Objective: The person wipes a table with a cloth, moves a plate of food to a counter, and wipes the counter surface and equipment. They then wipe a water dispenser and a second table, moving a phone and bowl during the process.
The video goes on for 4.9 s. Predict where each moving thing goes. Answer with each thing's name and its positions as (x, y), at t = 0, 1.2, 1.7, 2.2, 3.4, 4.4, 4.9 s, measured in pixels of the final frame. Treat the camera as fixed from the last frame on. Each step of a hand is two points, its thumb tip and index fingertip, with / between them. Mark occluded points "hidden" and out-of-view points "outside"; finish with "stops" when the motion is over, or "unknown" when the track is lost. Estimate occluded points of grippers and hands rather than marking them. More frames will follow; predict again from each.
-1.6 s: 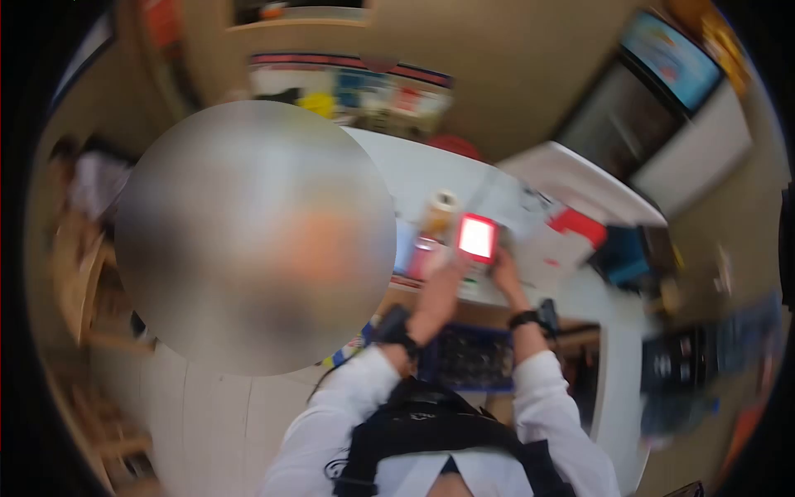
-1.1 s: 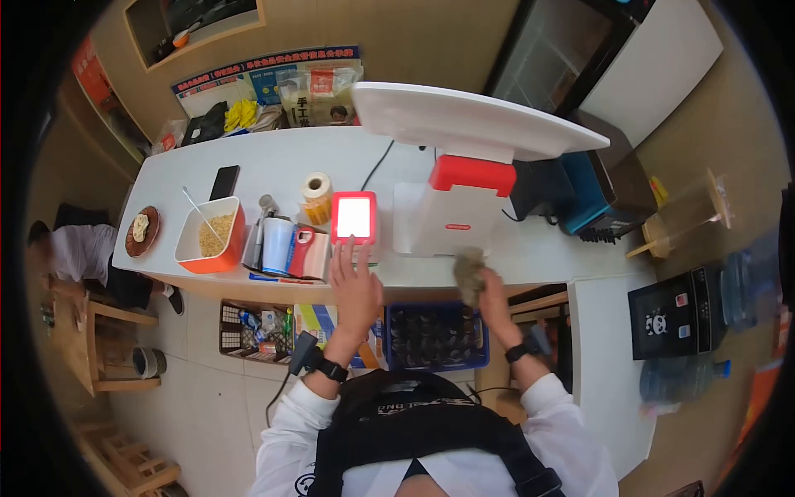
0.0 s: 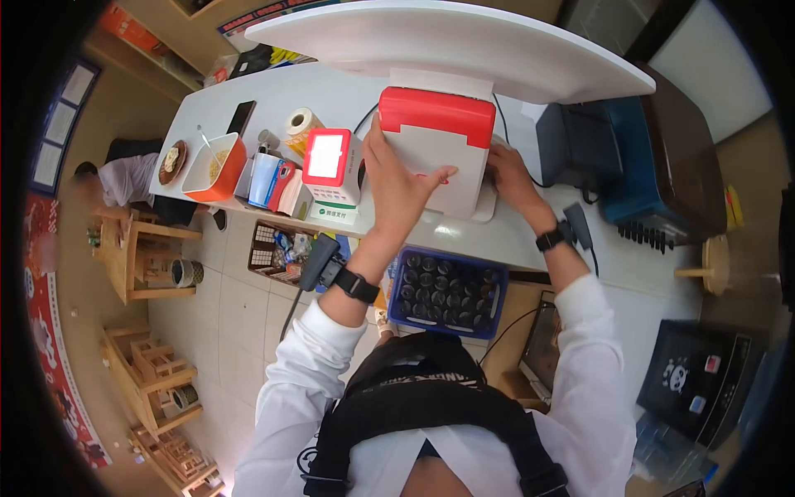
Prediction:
gray-green cleaning cloth: (492, 171) (403, 98) (437, 222) (533, 203) (563, 235) (693, 243) (689, 252)
left hand: (446, 168)/(378, 116) (423, 156)/(411, 122) (388, 150)/(380, 112) (424, 320)/(438, 305) (482, 282)/(514, 244) (532, 246)/(536, 244) (534, 249)/(539, 243)
right hand: (494, 173)/(479, 160) (449, 135)/(426, 106) (450, 244)/(442, 232) (528, 232)/(529, 211) (549, 264)/(549, 246) (678, 245)/(682, 234) (678, 216)/(679, 205)

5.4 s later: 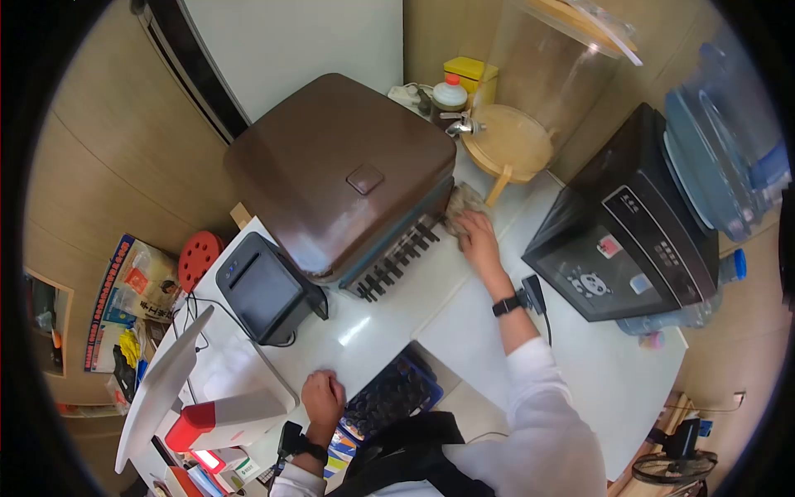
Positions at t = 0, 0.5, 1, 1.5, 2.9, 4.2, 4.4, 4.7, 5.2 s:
gray-green cleaning cloth: (463, 207) (534, 191) (474, 268) (475, 272) (631, 409) (671, 381) (683, 336) (679, 353) (621, 359)
small pink and blue toothpick holder: (651, 340) (651, 340) (651, 340) (651, 340) (651, 340) (651, 340) (654, 342) (658, 343) (603, 402)
left hand: (333, 381)/(332, 378) (335, 380)/(332, 377) (334, 381)/(332, 377) (333, 380)/(332, 377) (344, 402)/(344, 396) (680, 349)/(697, 336) (673, 357)/(690, 348) (652, 359)/(666, 348) (595, 410)/(611, 396)
right hand: (462, 237)/(455, 218) (517, 194)/(529, 187) (449, 285)/(455, 259) (397, 279)/(403, 251) (614, 414)/(617, 413) (657, 391)/(661, 393) (672, 341)/(676, 343) (665, 362)/(670, 361) (606, 369)/(609, 357)

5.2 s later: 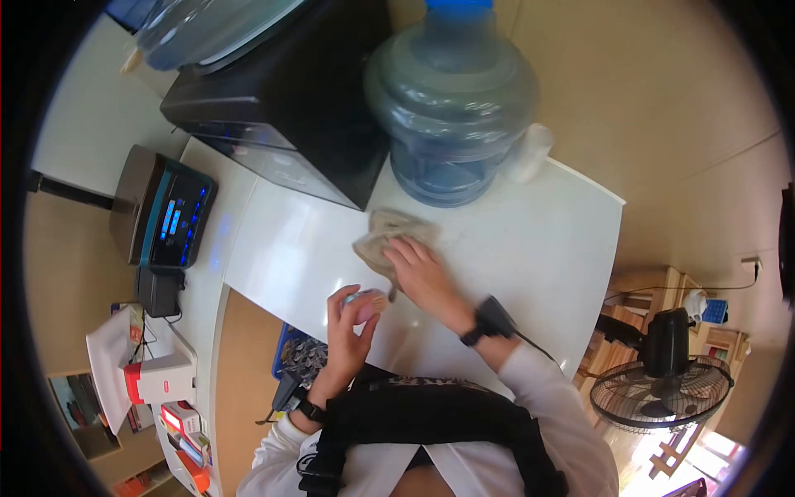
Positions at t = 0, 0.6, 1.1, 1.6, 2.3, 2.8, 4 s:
gray-green cleaning cloth: (393, 240) (569, 206) (602, 312) (493, 338) outside outside outside
small pink and blue toothpick holder: (366, 304) (500, 250) (514, 225) (527, 201) hidden hidden hidden
left hand: (376, 317)/(373, 295) (489, 272)/(508, 249) (511, 202)/(538, 181) (406, 366)/(419, 357) outside/(350, 496) outside outside
right hand: (408, 259)/(399, 242) (550, 229)/(557, 211) (569, 321)/(586, 309) (478, 365)/(489, 342) (346, 473)/(339, 472) outside outside

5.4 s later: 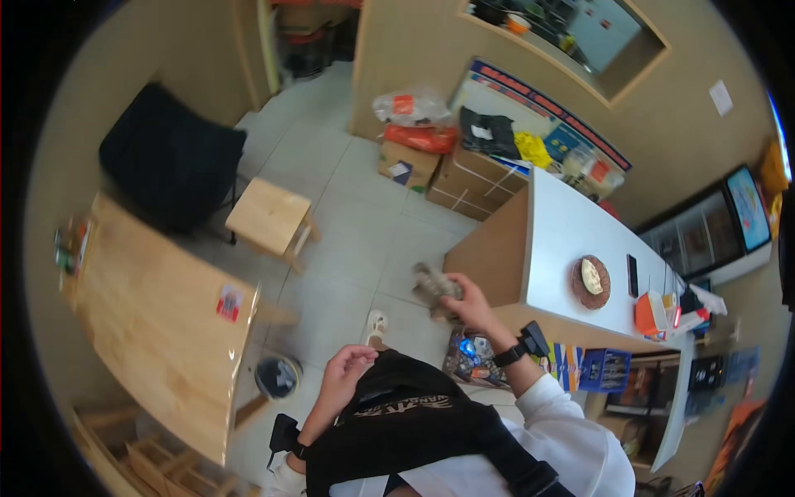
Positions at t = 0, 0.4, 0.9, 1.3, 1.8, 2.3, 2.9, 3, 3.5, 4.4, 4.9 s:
gray-green cleaning cloth: (435, 290) (552, 207) (559, 171) (573, 169) (579, 191) (595, 193) (588, 199) (588, 199) (587, 201) hidden hidden
left hand: (366, 359)/(372, 352) (441, 211)/(448, 213) (471, 115)/(475, 120) (545, 124)/(547, 132) (615, 84)/(627, 84) (577, 180)/(584, 193) (556, 186)/(564, 205) (558, 185)/(567, 206) (555, 206)/(559, 218) outside outside
right hand: (443, 300)/(446, 281) (533, 219)/(548, 205) (535, 176)/(555, 175) (547, 171)/(566, 174) (549, 192)/(567, 198) (558, 187)/(572, 200) (556, 188)/(572, 204) (556, 188)/(571, 204) (537, 246)/(544, 247) outside outside

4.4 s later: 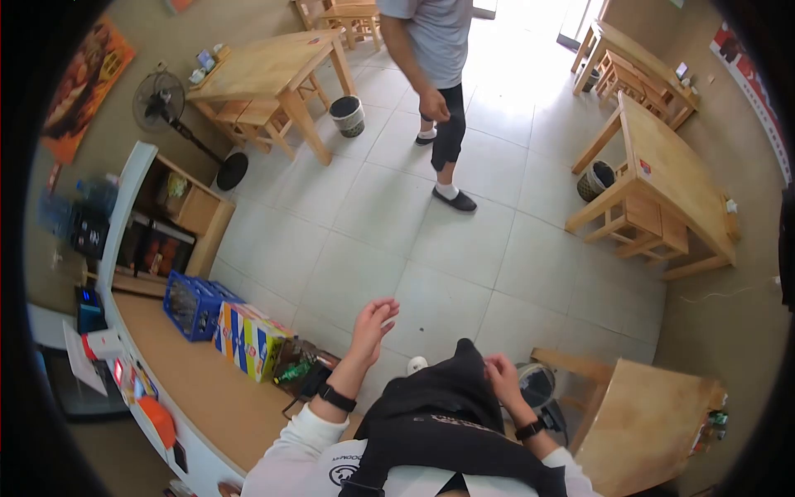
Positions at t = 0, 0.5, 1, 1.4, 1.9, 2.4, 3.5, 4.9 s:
left hand: (387, 307)/(392, 301) (455, 153)/(437, 151) (442, 164)/(431, 162) (443, 161)/(427, 154) (430, 139)/(426, 139) (443, 189)/(439, 192) (407, 265)/(410, 260) outside
right hand: (488, 363)/(484, 360) (508, 258)/(506, 257) (488, 233)/(485, 232) (486, 229)/(484, 228) (490, 225)/(487, 224) (490, 237)/(487, 236) (491, 282)/(488, 282) (397, 483)/(394, 481)

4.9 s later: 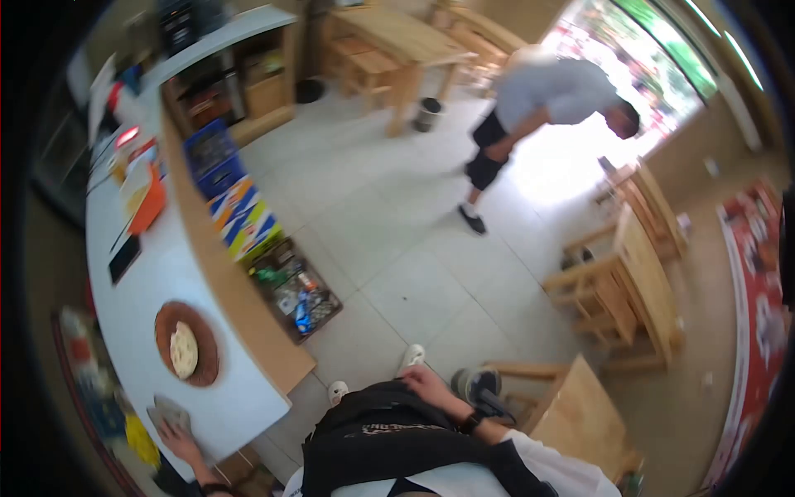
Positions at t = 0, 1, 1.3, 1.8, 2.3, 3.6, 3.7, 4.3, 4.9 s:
gray-green cleaning cloth: (168, 419) (200, 424) (191, 426) (177, 420) (178, 425) (178, 424) (178, 423) (177, 423) (195, 458)
left hand: (174, 424)/(160, 416) (209, 435)/(195, 420) (198, 437)/(184, 422) (183, 431)/(168, 417) (184, 434)/(168, 420) (183, 434)/(169, 421) (183, 434)/(169, 420) (183, 435)/(168, 420) (219, 488)/(202, 478)
right hand: (408, 379)/(404, 375) outside outside outside outside outside outside outside outside/(258, 490)

